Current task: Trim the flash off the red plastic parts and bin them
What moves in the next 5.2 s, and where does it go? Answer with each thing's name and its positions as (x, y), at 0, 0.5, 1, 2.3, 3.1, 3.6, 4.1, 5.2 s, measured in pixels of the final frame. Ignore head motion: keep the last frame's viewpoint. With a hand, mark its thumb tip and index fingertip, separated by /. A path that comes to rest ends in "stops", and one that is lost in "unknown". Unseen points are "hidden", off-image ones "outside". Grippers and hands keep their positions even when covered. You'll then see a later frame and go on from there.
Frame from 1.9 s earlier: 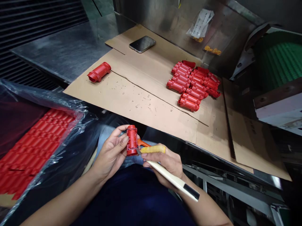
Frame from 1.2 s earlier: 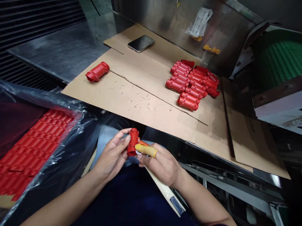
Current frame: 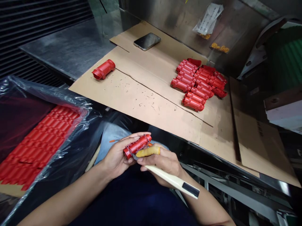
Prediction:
red plastic tube part: (137, 145) (136, 137) (131, 139) (138, 141) (134, 139) (139, 140) (134, 137) (138, 140)
cream utility knife: (168, 178) (178, 178) (171, 179) (181, 170) (176, 173) (173, 187) (179, 178) (178, 173)
left hand: (140, 137)/(148, 134) (136, 131)/(137, 126) (134, 141)/(126, 134) (138, 136)/(135, 132) (135, 139)/(130, 134) (139, 134)/(138, 132) (136, 139)/(129, 134) (140, 144)/(136, 139)
right hand: (141, 167)/(138, 165) (146, 174)/(147, 172) (150, 158)/(148, 149) (155, 163)/(155, 160) (154, 158)/(152, 152) (150, 164)/(145, 163) (156, 158)/(154, 150) (156, 153)/(154, 147)

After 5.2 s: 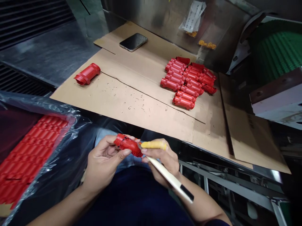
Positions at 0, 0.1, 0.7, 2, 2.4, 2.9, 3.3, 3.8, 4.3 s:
red plastic tube part: (128, 145) (127, 145) (128, 147) (133, 154) (133, 154) (129, 149) (132, 151) (132, 148) (130, 148)
cream utility knife: (168, 176) (162, 176) (162, 176) (173, 156) (172, 156) (171, 167) (168, 153) (154, 141) (165, 135)
left hand: (130, 149)/(125, 144) (132, 150)/(128, 146) (132, 152)/(127, 148) (132, 153)/(131, 142) (133, 154)/(133, 145) (128, 150)/(125, 141) (131, 153)/(131, 143) (131, 156)/(134, 146) (128, 151)/(127, 140)
right hand: (145, 158)/(143, 151) (141, 159)/(139, 152) (139, 158)/(136, 152) (145, 149)/(143, 147) (145, 148)/(143, 148) (145, 156)/(142, 155) (140, 148)/(135, 143) (140, 148)/(140, 151) (139, 151)/(135, 146)

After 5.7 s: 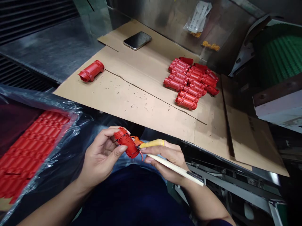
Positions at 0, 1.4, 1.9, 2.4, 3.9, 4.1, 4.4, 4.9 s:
red plastic tube part: (126, 143) (132, 150) (124, 142) (125, 146) (127, 146) (121, 139) (132, 147) (135, 146)
cream utility knife: (173, 167) (185, 147) (171, 144) (170, 146) (175, 146) (192, 144) (168, 134) (179, 157)
left hand: (126, 145)/(123, 134) (130, 143)/(134, 132) (127, 149)/(127, 134) (130, 152)/(130, 138) (131, 152)/(131, 138) (126, 144)/(122, 131) (131, 168)/(131, 142) (133, 141)/(132, 136)
right hand: (144, 162)/(141, 152) (158, 141)/(155, 140) (144, 147)/(149, 147) (143, 151)/(144, 150) (146, 154)/(149, 154) (159, 142)/(158, 142) (144, 141)/(147, 141) (153, 144)/(150, 135)

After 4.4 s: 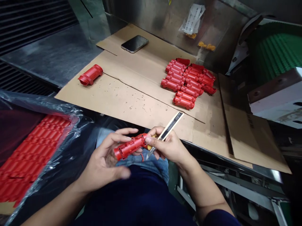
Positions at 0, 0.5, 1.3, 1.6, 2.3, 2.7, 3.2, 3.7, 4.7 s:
red plastic tube part: (131, 146) (134, 146) (135, 150) (134, 151) (132, 155) (134, 152) (134, 151) (130, 142) (132, 148)
cream utility knife: (166, 133) (176, 155) (170, 161) (170, 154) (161, 145) (170, 168) (168, 168) (151, 182) (167, 165)
left hand: (129, 166)/(130, 142) (131, 141)/(130, 136) (131, 142)/(131, 140) (130, 143)/(130, 141) (129, 146)/(134, 141) (130, 149)/(129, 143) (130, 148)/(129, 142) (134, 145)/(129, 141) (130, 144)/(130, 136)
right hand: (141, 140)/(145, 141) (151, 143)/(147, 135) (147, 149)/(141, 142) (148, 145)/(143, 142) (154, 145)/(148, 143) (144, 159)/(142, 149) (142, 157)/(140, 147) (136, 155)/(133, 148) (142, 155)/(139, 146)

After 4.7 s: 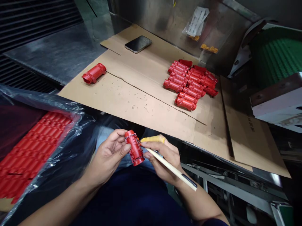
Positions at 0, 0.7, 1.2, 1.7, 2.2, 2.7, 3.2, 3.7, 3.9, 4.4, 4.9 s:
red plastic tube part: (134, 148) (134, 149) (133, 152) (132, 149) (130, 150) (123, 143) (121, 141) (122, 142) (121, 143) (122, 142) (134, 145)
cream utility knife: (169, 166) (172, 152) (173, 146) (172, 177) (182, 156) (168, 153) (166, 173) (167, 173) (167, 174) (168, 171) (173, 163)
left hand: (132, 143)/(132, 135) (130, 143)/(133, 135) (131, 145)/(135, 138) (130, 144)/(133, 136) (129, 144)/(132, 131) (129, 149)/(128, 135) (128, 145)/(126, 136) (128, 148)/(126, 136) (129, 148)/(126, 137) (129, 147)/(125, 137) (137, 145)/(135, 143)
right hand: (144, 154)/(141, 145) (149, 145)/(145, 141) (149, 142)/(146, 142) (146, 157)/(140, 152) (152, 156)/(147, 156) (141, 148)/(142, 152) (143, 157)/(140, 148) (143, 159)/(139, 150) (143, 159)/(140, 149) (146, 157)/(142, 150) (150, 154)/(149, 148)

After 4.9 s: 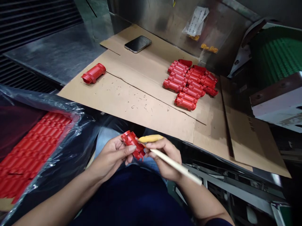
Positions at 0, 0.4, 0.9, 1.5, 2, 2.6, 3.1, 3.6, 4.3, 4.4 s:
red plastic tube part: (133, 145) (124, 141) (123, 144) (124, 147) (124, 151) (122, 152) (125, 146) stops
cream utility knife: (172, 163) (171, 173) (168, 180) (170, 172) (164, 183) (164, 187) (170, 178) (174, 173) (171, 182) (170, 182)
left hand: (136, 146)/(135, 144) (131, 146)/(127, 135) (130, 150)/(126, 137) (133, 151)/(131, 139) (133, 154)/(132, 143) (131, 155)/(130, 143) (131, 152)/(129, 134) (129, 152)/(127, 128) stops
right hand: (149, 154)/(148, 148) (151, 157)/(147, 147) (148, 158)/(143, 149) (148, 159)/(144, 150) (142, 160)/(137, 154) (144, 162)/(135, 156) (145, 163)/(138, 159) (149, 163)/(144, 155) (146, 162)/(138, 158) (145, 165)/(138, 160)

